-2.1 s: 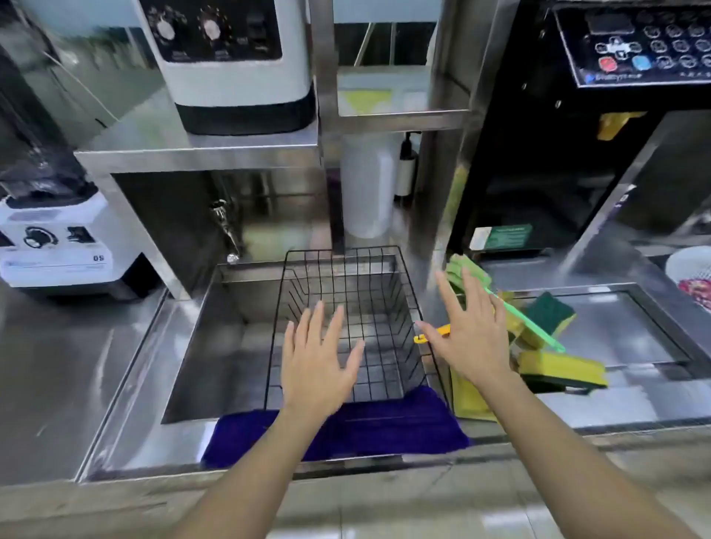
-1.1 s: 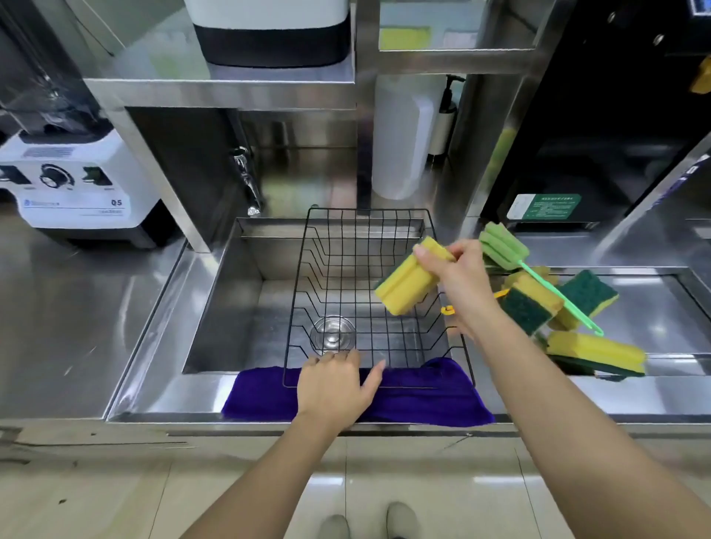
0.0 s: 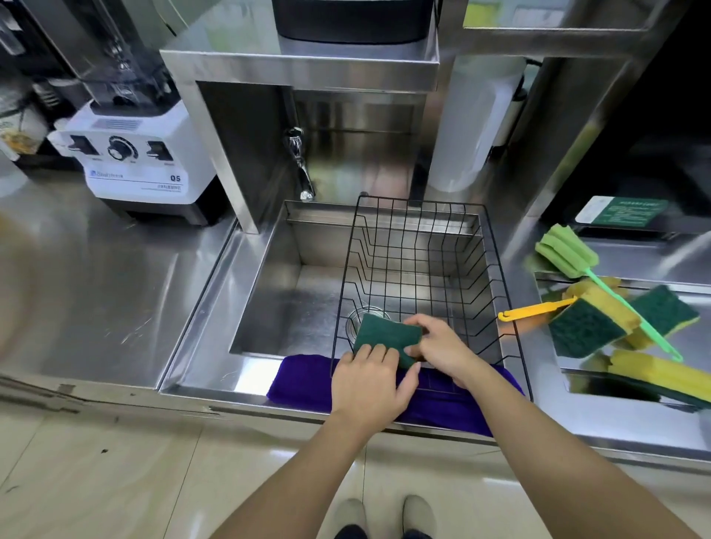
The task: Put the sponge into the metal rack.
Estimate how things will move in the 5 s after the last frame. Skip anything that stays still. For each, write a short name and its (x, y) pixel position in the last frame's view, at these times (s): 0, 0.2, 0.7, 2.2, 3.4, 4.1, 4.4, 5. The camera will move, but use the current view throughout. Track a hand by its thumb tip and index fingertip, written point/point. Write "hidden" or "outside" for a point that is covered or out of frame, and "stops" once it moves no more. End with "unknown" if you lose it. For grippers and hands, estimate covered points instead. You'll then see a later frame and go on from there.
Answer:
green and yellow sponge: (592, 322) (592, 322) (592, 322) (418, 255) (395, 300) stops
dark green and yellow sponge: (660, 379) (660, 379) (660, 379) (660, 379) (660, 379) (660, 379) (660, 379) (681, 382)
left hand: (412, 361)/(386, 373) (419, 361)/(393, 370) (503, 388)/(461, 378) (418, 399)/(408, 359) (429, 404)/(416, 366) (524, 409)/(504, 376) (527, 407)/(507, 377) (522, 404)/(505, 375)
right hand: (408, 352)/(396, 329) (416, 344)/(396, 325) (477, 285)/(466, 274) (432, 256)/(450, 238) (410, 292)/(423, 288) (613, 357)/(618, 318) (631, 384)/(630, 345) (664, 374)/(660, 362)

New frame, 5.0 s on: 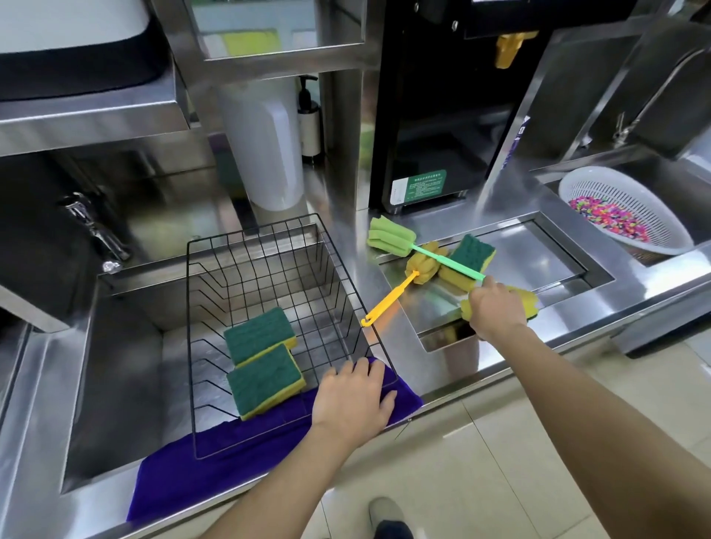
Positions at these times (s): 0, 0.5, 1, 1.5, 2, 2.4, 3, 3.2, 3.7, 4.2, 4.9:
dark green and yellow sponge: (500, 306) (390, 233) (258, 267) (252, 293) (253, 304) (258, 299) (251, 304) stops
green and yellow sponge: (468, 261) (468, 261) (468, 261) (468, 261) (468, 261) (468, 261) (468, 261) (468, 261) (470, 269) (478, 217) (260, 245)
left hand: (394, 384)/(376, 363) (377, 383)/(357, 363) (327, 402)/(302, 391) (323, 403)/(306, 390) (320, 405)/(306, 391) (326, 407)/(311, 386) (403, 394)/(376, 377) (400, 394)/(374, 375) (406, 367)/(379, 355) (394, 374)/(373, 351) (307, 411)/(278, 390)
right hand: (484, 307)/(480, 297) (407, 232)/(416, 226) (281, 272)/(276, 263) (278, 278)/(267, 268) (260, 303)/(268, 288) (266, 296)/(272, 270) (411, 223)/(410, 216) (456, 240)/(468, 224) (457, 264)/(488, 264) (485, 209)/(507, 208) (275, 229)/(289, 238)

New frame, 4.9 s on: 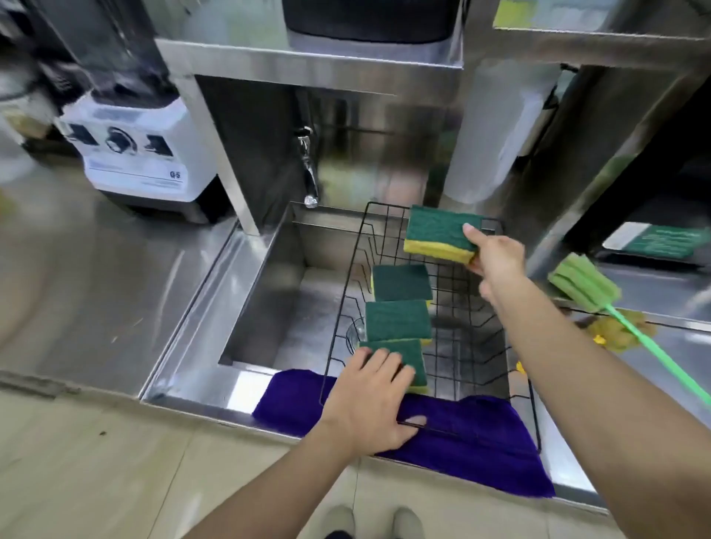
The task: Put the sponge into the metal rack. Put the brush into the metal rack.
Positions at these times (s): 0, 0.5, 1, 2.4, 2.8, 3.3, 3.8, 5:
green and yellow sponge: (442, 235) (407, 237) (401, 253) stops
yellow-handled sponge brush: (597, 339) (597, 339) (597, 339) (597, 339) (580, 350) (615, 360) (647, 338) (445, 319)
left hand: (425, 420)/(400, 380) (422, 419)/(403, 380) (421, 413)/(401, 382) (475, 454)/(460, 409) (504, 445)/(482, 411) (504, 438)/(483, 407) (500, 440)/(483, 402) (458, 433)/(448, 394)
right hand: (461, 223)/(471, 239) (421, 235)/(432, 232) (416, 247)/(430, 251) (550, 281)/(549, 285) (583, 338)/(582, 352) (600, 357)/(606, 348) (623, 323)/(629, 333) (433, 328)/(441, 329)

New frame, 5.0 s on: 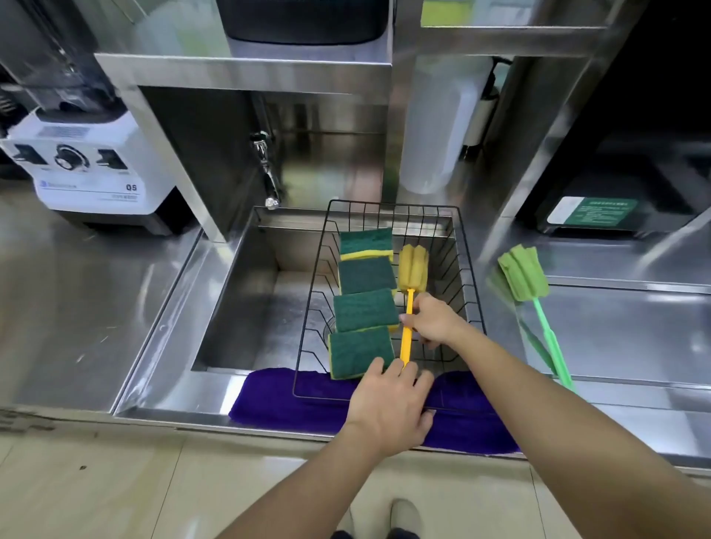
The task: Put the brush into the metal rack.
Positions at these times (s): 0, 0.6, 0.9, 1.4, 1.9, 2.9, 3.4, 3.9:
green sponge brush: (540, 311) (540, 311) (551, 317) (524, 243) (442, 298) (435, 298) (431, 302) (432, 307)
left hand: (429, 408)/(418, 373) (474, 407)/(472, 378) (472, 409)/(467, 383) (449, 401)/(438, 365) (433, 393)/(420, 363) (426, 285)/(422, 236) (421, 283)/(414, 244) (408, 243)/(401, 208)
right hand: (401, 314)/(409, 314) (543, 306)/(550, 299) (536, 338)/(542, 344) (491, 258)/(506, 273) (431, 307)/(438, 323) (425, 283)/(439, 230) (420, 289)/(430, 244) (425, 243)/(437, 218)

